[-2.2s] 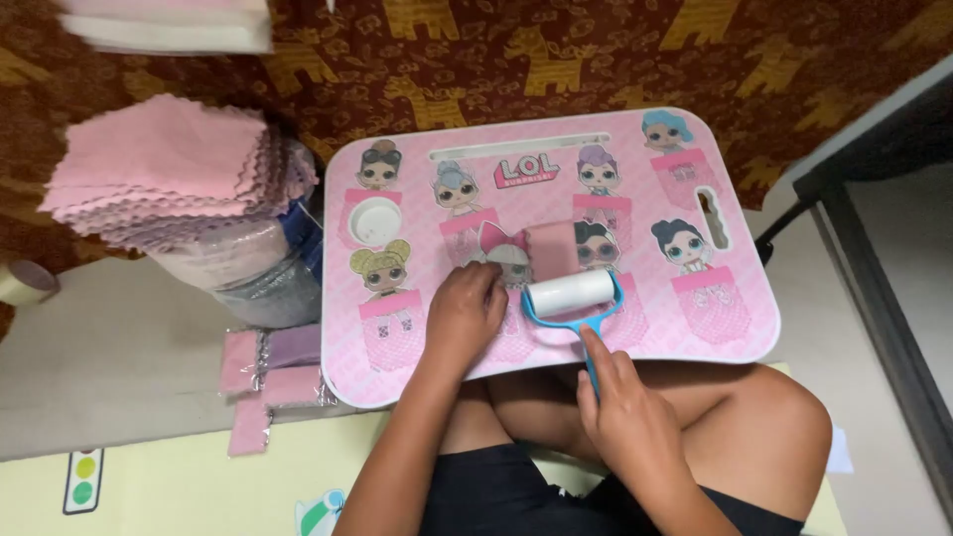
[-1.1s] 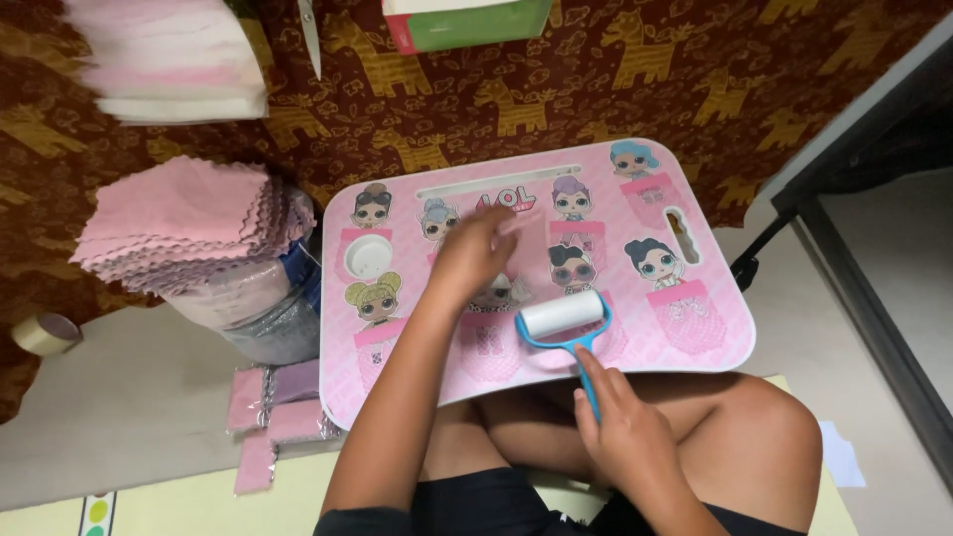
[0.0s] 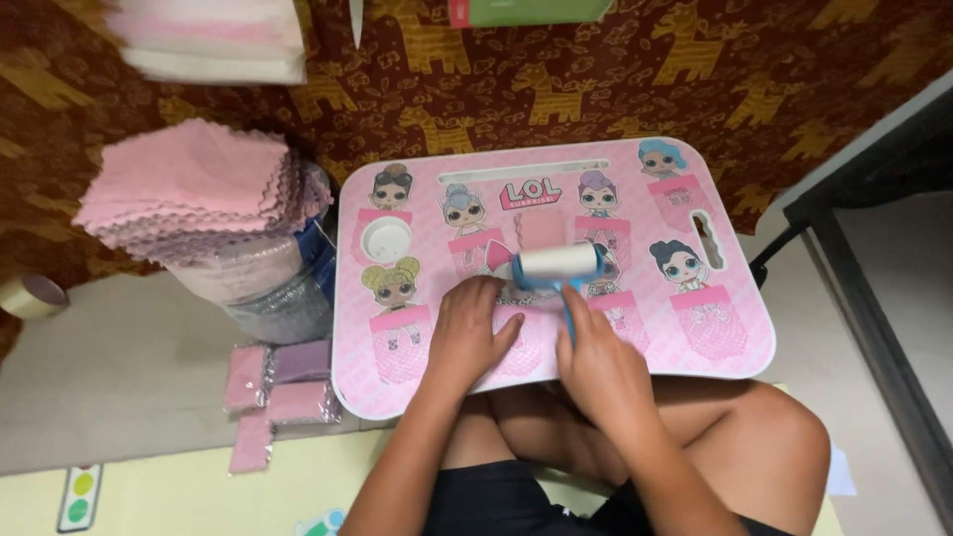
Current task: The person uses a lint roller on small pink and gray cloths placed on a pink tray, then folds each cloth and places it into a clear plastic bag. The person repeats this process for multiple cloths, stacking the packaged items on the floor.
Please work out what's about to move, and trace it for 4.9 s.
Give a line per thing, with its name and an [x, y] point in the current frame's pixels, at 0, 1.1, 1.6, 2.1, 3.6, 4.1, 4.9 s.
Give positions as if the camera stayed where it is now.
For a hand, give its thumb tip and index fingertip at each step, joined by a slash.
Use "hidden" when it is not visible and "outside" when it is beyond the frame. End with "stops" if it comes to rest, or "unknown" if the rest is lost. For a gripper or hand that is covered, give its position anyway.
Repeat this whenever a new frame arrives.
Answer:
blue lint roller: [558, 277] [562, 262] outside outside outside stops
left hand: [520, 318]/[504, 286] [519, 308]/[517, 278] [521, 312]/[535, 274] stops
right hand: [564, 332]/[563, 290] [571, 313]/[568, 268] [574, 30]/outside [497, 34]/outside [223, 77]/[251, 43] [266, 18]/outside [324, 47]/outside

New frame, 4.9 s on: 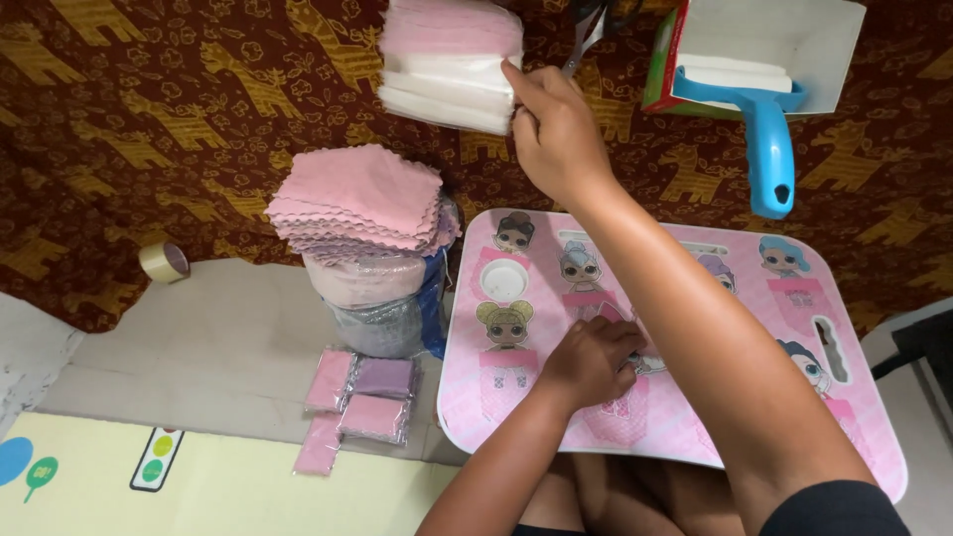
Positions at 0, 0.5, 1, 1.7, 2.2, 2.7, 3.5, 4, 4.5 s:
folded pink cloth: [644, 311] [644, 311] [644, 311] [644, 311] [644, 311] [644, 311] [638, 322] [698, 328] [661, 344]
clear plastic bag: hidden hidden [471, 72] [567, 383] [578, 390] [577, 395] [578, 400] [621, 411] [625, 412]
left hand: [627, 370]/[641, 345] [626, 369]/[641, 346] [624, 370]/[645, 340] [570, 347]/[563, 319] [575, 370]/[577, 352] [571, 375]/[576, 356] [567, 377]/[580, 356] [620, 382]/[644, 359] [624, 384]/[646, 358]
right hand: [525, 109]/[508, 61] [486, 100]/[473, 75] [500, 84]/[487, 72] [612, 419]/[606, 410] [604, 417]/[600, 397] [599, 400]/[604, 352] [648, 338]/[645, 303] [694, 352]/[712, 302] [666, 380]/[664, 326]

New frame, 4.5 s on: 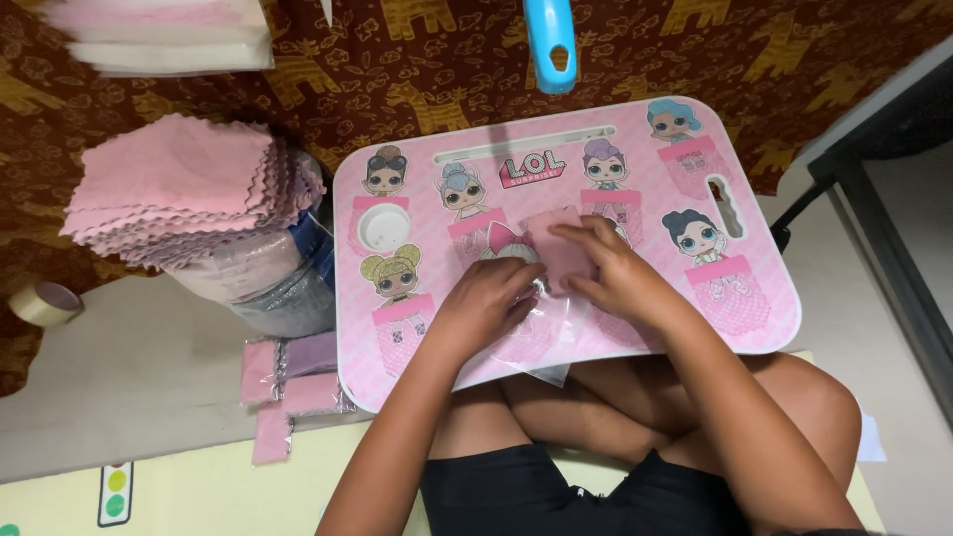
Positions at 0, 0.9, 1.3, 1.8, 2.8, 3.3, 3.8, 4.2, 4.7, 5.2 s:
folded pink cloth: [561, 250] [565, 281] [565, 281] [565, 280] [581, 281] [582, 297] [583, 306] [581, 311] [578, 301] [578, 301]
clear plastic bag: [535, 329] [538, 334] [535, 333] [540, 339] [565, 319] [561, 331] stops
left hand: [530, 302]/[543, 270] [536, 305]/[542, 268] [527, 295]/[514, 252] [534, 309]/[534, 268] [549, 316]/[554, 262] [552, 323]/[555, 259] [543, 319]/[554, 263] [545, 321]/[554, 266] [547, 317]/[558, 266] [551, 326]/[553, 293]
right hand: [570, 286]/[555, 232] [580, 285]/[543, 249] [567, 304]/[546, 268] [570, 315]/[560, 234] [570, 289]/[597, 285] [562, 310]/[559, 290] [566, 315]/[555, 301] [567, 318]/[550, 307] [565, 310]/[555, 274] [565, 313]/[548, 260]

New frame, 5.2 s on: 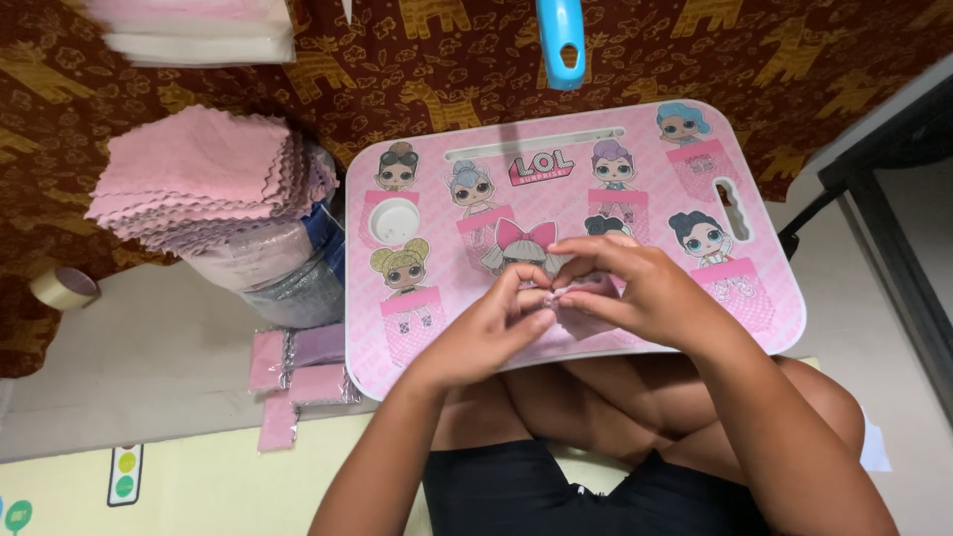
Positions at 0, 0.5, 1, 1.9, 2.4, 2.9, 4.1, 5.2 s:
folded pink cloth: [579, 295] [582, 295] [585, 311] [581, 316] [572, 328] [559, 350] [580, 327] [542, 304]
clear plastic bag: [563, 328] [558, 328] [552, 340] [552, 353] [551, 357] [554, 356] [587, 318] [559, 290]
left hand: [552, 317]/[555, 285] [477, 276]/[554, 273] [484, 296]/[567, 277] [484, 310]/[537, 309] [493, 309]/[554, 292] [504, 304]/[566, 266] [576, 321]/[575, 296] [542, 300]/[538, 273]
right hand: [566, 305]/[550, 253] [571, 291]/[565, 229] [568, 306]/[554, 236] [597, 315]/[603, 262] [599, 323]/[593, 283] [596, 346]/[589, 291] [626, 328]/[615, 295] [595, 314]/[673, 239]

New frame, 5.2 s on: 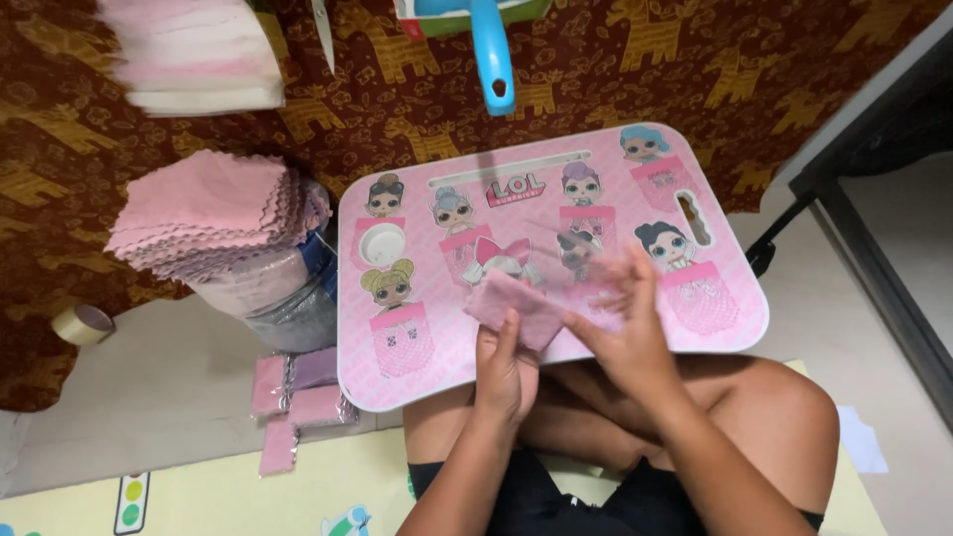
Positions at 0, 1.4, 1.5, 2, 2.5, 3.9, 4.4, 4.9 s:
folded pink cloth: [515, 310] [545, 318] [545, 316] [546, 317] [548, 315] [541, 290] [530, 288] [526, 295]
clear plastic bag: [529, 295] [543, 298] [542, 296] [543, 296] [548, 312] [541, 293] [530, 287] [526, 294]
left hand: [515, 306]/[511, 282] [508, 296]/[514, 283] [507, 296]/[515, 283] [505, 301]/[512, 285] [504, 310]/[511, 295] [483, 291]/[487, 298] [496, 291]/[493, 279] [495, 289]/[500, 281]
right hand: [560, 314]/[628, 243] [576, 290]/[568, 256] [579, 291]/[571, 266] [576, 289]/[569, 273] [589, 287]/[579, 277] [583, 286]/[580, 249] [589, 289]/[572, 275] [560, 301]/[561, 238]

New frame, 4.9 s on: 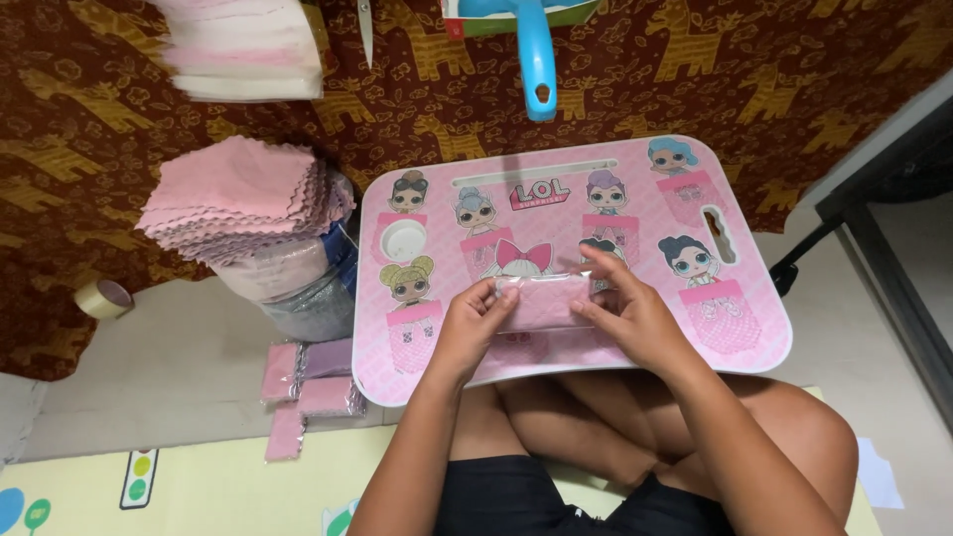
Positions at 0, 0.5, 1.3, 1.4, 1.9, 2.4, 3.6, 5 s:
folded pink cloth: [543, 302] [537, 307] [530, 303] [531, 302] [472, 303] [290, 391] [271, 438] [269, 427]
clear plastic bag: [543, 301] [537, 305] [530, 302] [531, 301] [472, 303] [289, 390] [271, 438] [269, 427]
left hand: [512, 294]/[517, 286] [504, 285]/[512, 276] [492, 286]/[496, 270] [474, 283]/[478, 268] [428, 312]/[428, 287] [309, 405]/[292, 391] [258, 462]/[254, 458] [245, 437]/[228, 433]
right hand: [578, 311]/[582, 247] [569, 311]/[561, 282] [571, 313]/[563, 278] [573, 311]/[564, 275] [505, 307]/[496, 285] [320, 410]/[320, 357] [262, 383]/[255, 341] [269, 371]/[256, 338]

